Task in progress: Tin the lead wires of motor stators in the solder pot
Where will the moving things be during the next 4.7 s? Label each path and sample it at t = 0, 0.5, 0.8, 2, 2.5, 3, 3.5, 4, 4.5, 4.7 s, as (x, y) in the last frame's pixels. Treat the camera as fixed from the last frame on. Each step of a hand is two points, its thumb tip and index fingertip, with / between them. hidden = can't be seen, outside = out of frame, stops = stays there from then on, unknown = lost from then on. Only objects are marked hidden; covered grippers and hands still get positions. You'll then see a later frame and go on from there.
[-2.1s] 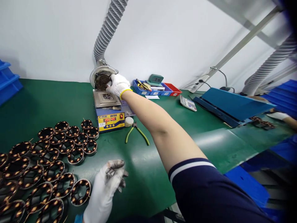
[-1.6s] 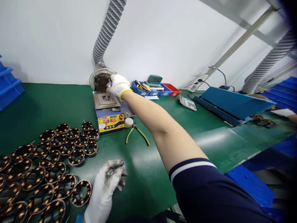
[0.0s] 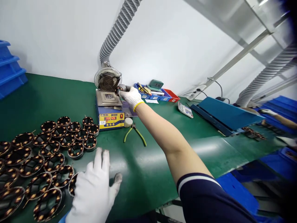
copper-wound motor stator: (121, 90) (114, 90) (115, 90) (124, 86) (158, 136) stops
copper-wound motor stator: (74, 185) (74, 185) (83, 177) (105, 164) (109, 160) (115, 165) (113, 160) (123, 153) stops
left hand: (112, 169)/(104, 149) (110, 168)/(105, 150) (114, 168)/(109, 151) (105, 162)/(104, 146) (119, 163)/(110, 156) (119, 170)/(117, 157) (118, 165)/(114, 153) unknown
right hand: (119, 92)/(122, 89) (112, 93)/(116, 86) (112, 93)/(117, 86) (122, 87)/(125, 85) (161, 135)/(158, 136) (123, 179)/(118, 161) (120, 168)/(121, 148) (127, 161)/(129, 143) stops

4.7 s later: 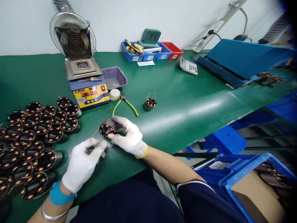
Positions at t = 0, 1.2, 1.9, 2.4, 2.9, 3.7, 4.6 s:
copper-wound motor stator: (109, 128) (66, 46) (63, 47) (50, 141) (67, 86) (76, 59) (76, 57)
copper-wound motor stator: (71, 126) (76, 128) (81, 129) (82, 129) (82, 129) (91, 132) (98, 137)
left hand: (104, 143)/(100, 154) (94, 137)/(84, 127) (94, 135)/(74, 123) (74, 136)/(60, 126) (90, 136)/(76, 124) (95, 139)/(89, 129) (98, 141)/(91, 128)
right hand: (107, 137)/(110, 118) (80, 59)/(68, 45) (71, 60)/(72, 39) (54, 154)/(64, 136) (75, 92)/(79, 78) (81, 65)/(82, 51) (80, 62)/(81, 50)

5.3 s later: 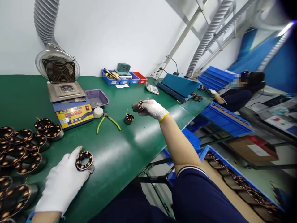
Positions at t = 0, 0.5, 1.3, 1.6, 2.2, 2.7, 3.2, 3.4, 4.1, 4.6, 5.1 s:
copper-wound motor stator: (138, 107) (136, 120) stops
copper-wound motor stator: (84, 161) (88, 160) (95, 147) (99, 140) (97, 127) (60, 72) (56, 77) (56, 77) (56, 112) (63, 171) (71, 80)
left hand: (88, 161)/(79, 148) (96, 159)/(86, 151) (94, 163)/(89, 172) (72, 154)/(75, 156) (80, 164)/(83, 169) (95, 166)/(93, 163) (95, 167)/(94, 163) (95, 168)/(94, 163) (79, 156)/(65, 143) (84, 166)/(76, 143) (73, 155)/(51, 145)
right hand: (138, 107)/(136, 107) (135, 115)/(137, 112) (95, 159)/(94, 139) (98, 150)/(100, 132) (94, 135)/(99, 118) (66, 83)/(67, 69) (65, 88)/(64, 74) (66, 87)/(63, 74) (65, 114)/(70, 103) (67, 170)/(72, 165) (73, 83)/(78, 78)

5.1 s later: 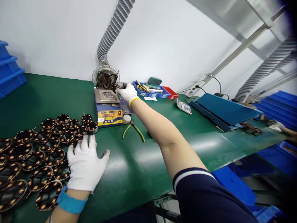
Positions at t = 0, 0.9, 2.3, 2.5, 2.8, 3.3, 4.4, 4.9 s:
copper-wound motor stator: (119, 87) (112, 88) (176, 120) (179, 136) (172, 139) stops
copper-wound motor stator: (77, 144) (112, 155) (112, 155) (109, 154) (107, 153) (112, 153) (120, 145) (123, 143)
left hand: (105, 148)/(92, 135) (109, 162)/(111, 159) (121, 157)/(112, 147) (122, 156)/(111, 147) (121, 154)/(108, 145) (112, 158)/(109, 143) (103, 141)/(99, 150) unknown
right hand: (116, 90)/(120, 85) (110, 91)/(113, 85) (176, 118)/(172, 118) (181, 137)/(177, 137) (164, 132)/(166, 128) (115, 161)/(117, 141) (122, 153)/(123, 135) (125, 151)/(127, 133)

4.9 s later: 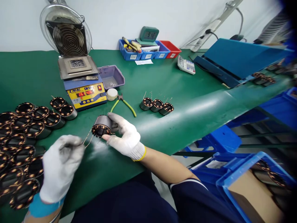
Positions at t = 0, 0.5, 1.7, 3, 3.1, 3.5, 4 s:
copper-wound motor stator: (103, 126) (102, 113) (59, 43) (77, 148) (80, 140) (79, 50) (80, 56)
copper-wound motor stator: (54, 120) (54, 120) (54, 120) (54, 120) (54, 120) (55, 121) (60, 125)
right hand: (101, 137)/(106, 114) (102, 120)/(108, 100) (73, 57)/(57, 38) (76, 141)/(84, 143) (77, 134)/(80, 132) (80, 57)/(83, 43) (79, 59)/(83, 50)

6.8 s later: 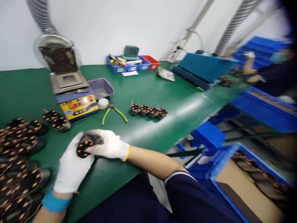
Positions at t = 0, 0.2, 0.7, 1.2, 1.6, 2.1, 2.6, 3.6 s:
copper-wound motor stator: (86, 146) (90, 139) (96, 135) (91, 143) (89, 143) (91, 140) (94, 139) (97, 137)
left hand: (91, 150)/(81, 135) (92, 150)/(90, 149) (80, 143)/(81, 133) (97, 151)/(84, 134) (92, 150)/(89, 140) (82, 150)/(82, 147) (83, 156)/(82, 157) (87, 157)/(84, 158)
right hand: (83, 152)/(84, 134) (92, 147)/(94, 128) (96, 136)/(95, 126) (89, 142)/(89, 140) (90, 150)/(93, 136) (93, 150)/(94, 130) (96, 149)/(96, 129) (98, 150)/(98, 127)

